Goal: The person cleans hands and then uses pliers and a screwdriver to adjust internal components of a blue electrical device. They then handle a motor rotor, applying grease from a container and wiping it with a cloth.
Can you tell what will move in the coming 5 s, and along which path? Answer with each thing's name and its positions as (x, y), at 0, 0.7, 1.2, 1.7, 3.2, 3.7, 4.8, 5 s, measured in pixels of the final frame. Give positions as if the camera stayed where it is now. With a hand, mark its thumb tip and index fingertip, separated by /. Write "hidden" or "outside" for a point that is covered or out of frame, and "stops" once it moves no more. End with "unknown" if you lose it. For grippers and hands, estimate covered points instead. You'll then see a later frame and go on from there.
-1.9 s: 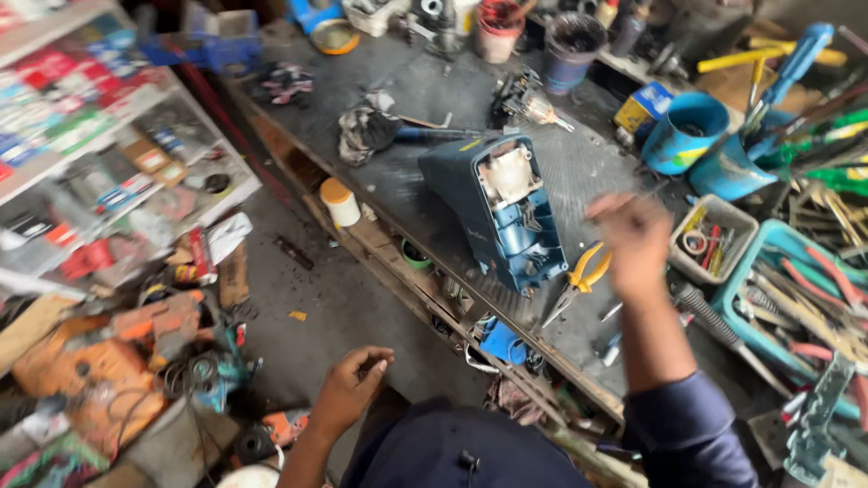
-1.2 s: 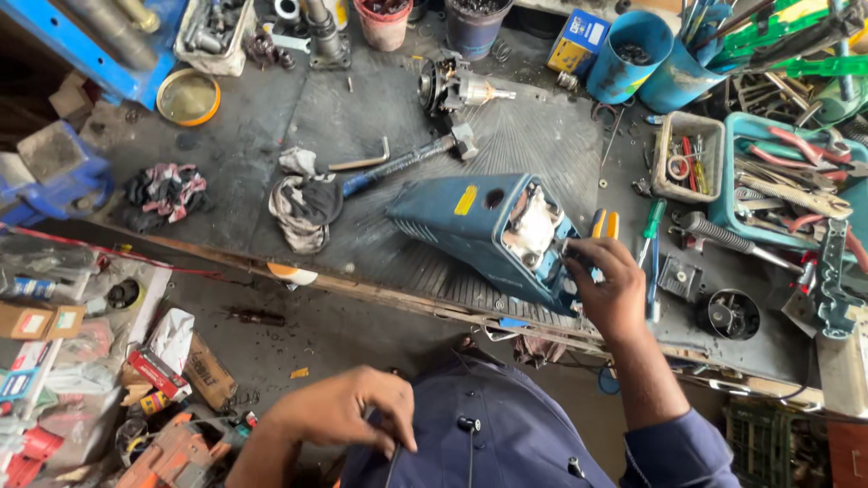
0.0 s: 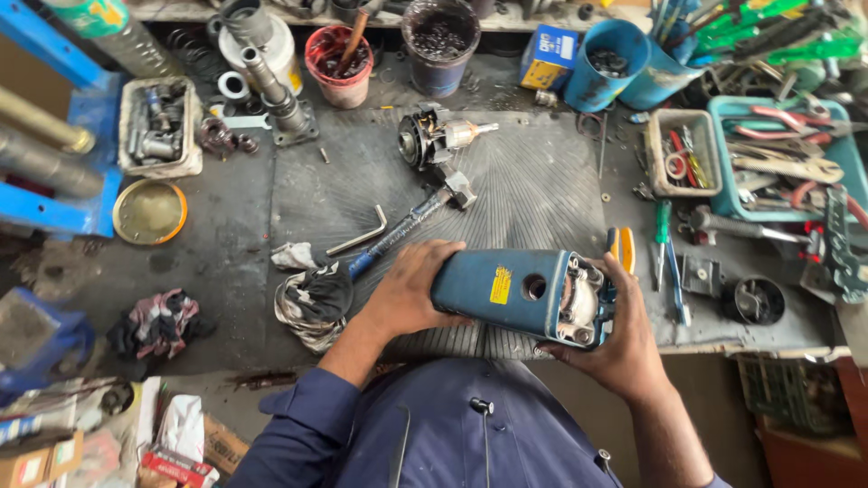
blue plastic housing cover with yellow label: (499, 289) (579, 310) (642, 322) (330, 255) (443, 241) outside outside outside
power tool body with ribbed metal gearbox and blue base: (583, 304) (629, 371) (599, 350) (573, 331) (570, 297) stops
left hand: (468, 326)/(459, 244) (519, 348)/(545, 252) (573, 348)/(650, 259) (336, 301)/(353, 213) (444, 274)/(485, 251) outside unknown
right hand: (545, 350)/(611, 255) (583, 354)/(624, 288) (638, 377)/(645, 310) (641, 374)/(642, 313) outside/(687, 430) outside outside (806, 443)/(808, 436)

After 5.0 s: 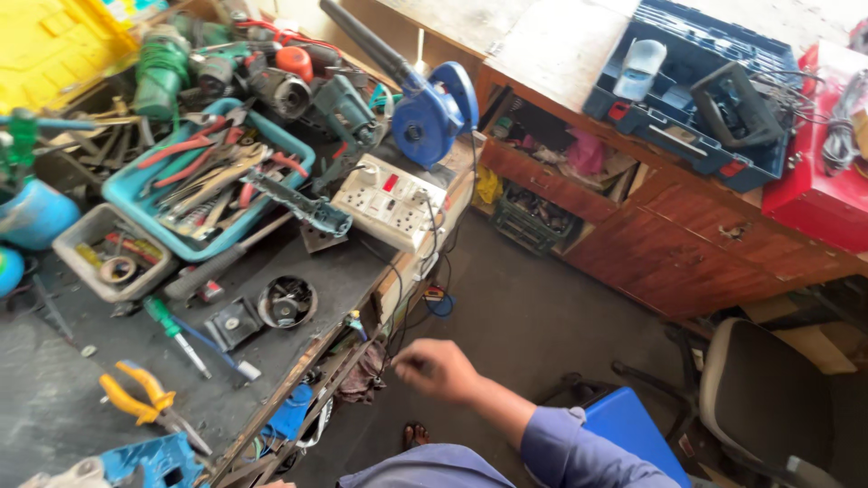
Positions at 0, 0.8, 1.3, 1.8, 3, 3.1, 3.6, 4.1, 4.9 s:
round greasy gear: outside outside outside outside (48, 449) (25, 486) outside outside outside
left hand: (322, 472)/(325, 453) outside outside outside outside outside outside outside outside
right hand: (400, 369)/(397, 362) outside outside outside outside outside outside outside outside

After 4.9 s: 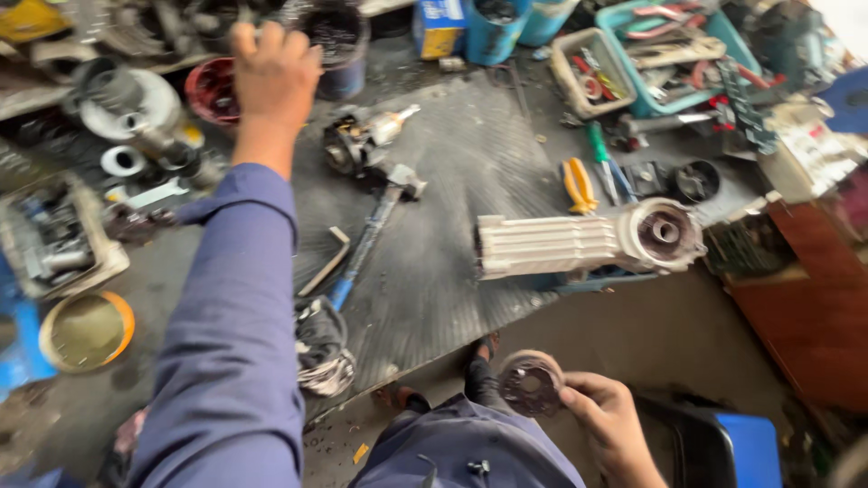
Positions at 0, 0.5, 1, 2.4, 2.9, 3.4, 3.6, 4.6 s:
round greasy gear: (529, 384) (527, 354) (541, 334) (531, 452) (507, 458) (504, 457) (519, 457) (526, 407)
dark blue tub of grease: (334, 47) (341, 56) hidden (404, 296) stops
left hand: (321, 45)/(320, 40) (345, 42)/(337, 38) unknown
right hand: (563, 393)/(551, 382) (556, 356)/(545, 355) (564, 320)/(546, 321) (529, 395)/(514, 407) (517, 408)/(499, 420) (522, 415)/(494, 404) (523, 455)/(497, 409) (521, 426)/(495, 391)

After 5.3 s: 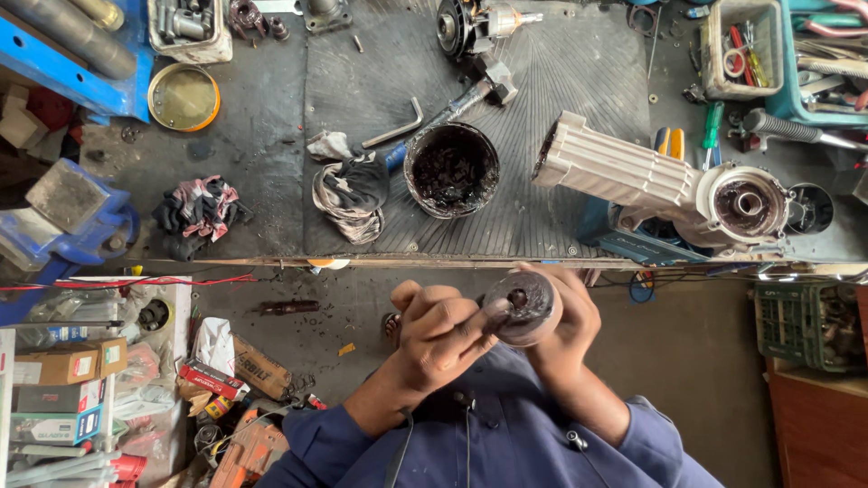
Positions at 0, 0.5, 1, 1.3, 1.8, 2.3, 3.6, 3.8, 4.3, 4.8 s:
round greasy gear: (521, 306) (510, 299) (518, 264) (500, 254) (487, 253) (485, 252) (546, 299) (564, 289) (641, 306) (641, 286)
left hand: (496, 327)/(499, 300) (495, 315)/(493, 287) (468, 280)/(462, 256) (380, 197)/(426, 148) (363, 197)/(411, 172) (373, 207)/(436, 183) (526, 315)/(564, 271) (554, 334)/(584, 295) (628, 363)/(647, 302) (650, 343)/(648, 282)
right hand: (506, 303)/(519, 271) (501, 298)/(508, 269) (512, 255)/(520, 227) (497, 249)/(499, 218) (482, 238)/(485, 217) (482, 248)/(488, 221) (550, 290)/(571, 230) (569, 281)/(582, 231) (627, 309)/(622, 271) (627, 295)/(629, 243)

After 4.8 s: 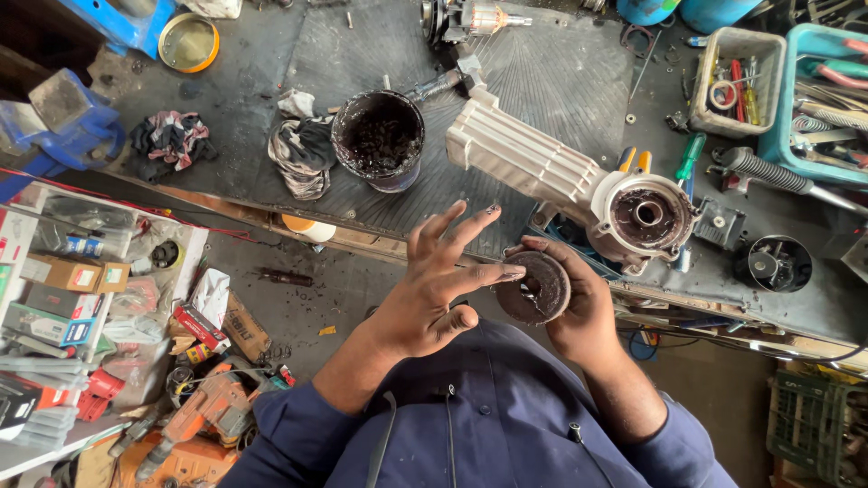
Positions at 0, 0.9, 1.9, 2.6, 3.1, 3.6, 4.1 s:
round greasy gear: (532, 287) (546, 286) (510, 248) (406, 219) (391, 217) (377, 215) (408, 249)
left hand: (476, 324)/(518, 274) (472, 325)/(526, 297) (453, 299)/(501, 239) (340, 200)/(352, 130) (294, 191)/(328, 158) (291, 203)/(307, 170) (310, 158)/(305, 151)
right hand: (516, 295)/(527, 240) (524, 286)/(551, 244) (493, 242)/(529, 213) (418, 224)/(407, 169) (407, 227)/(402, 166) (392, 221)/(408, 155) (407, 249)/(440, 199)

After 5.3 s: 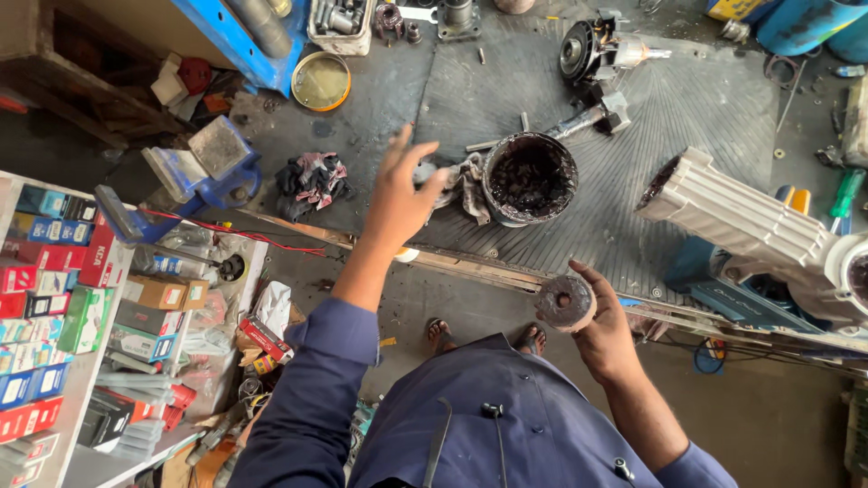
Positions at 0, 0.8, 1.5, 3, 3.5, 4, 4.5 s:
round greasy gear: (566, 302) (542, 294) (546, 302) (604, 321) (627, 348) hidden hidden
dark grey cloth: (298, 188) (253, 128) (232, 130) (573, 319) (601, 343) (642, 360) (622, 353)
pink and black patterned rag: (320, 178) (293, 136) (318, 140) stops
left hand: (440, 173)/(428, 143) (251, 129)/(244, 124) (182, 82)/(166, 73) (584, 311)/(581, 286) (589, 316)/(593, 308) (616, 330)/(621, 319) (605, 331)/(618, 317)
right hand: (558, 302)/(570, 264) (534, 298)/(548, 259) (539, 309)/(554, 267) (640, 405)/(642, 368) (658, 360)/(658, 351) (665, 381)/(678, 338) (653, 374)/(647, 328)

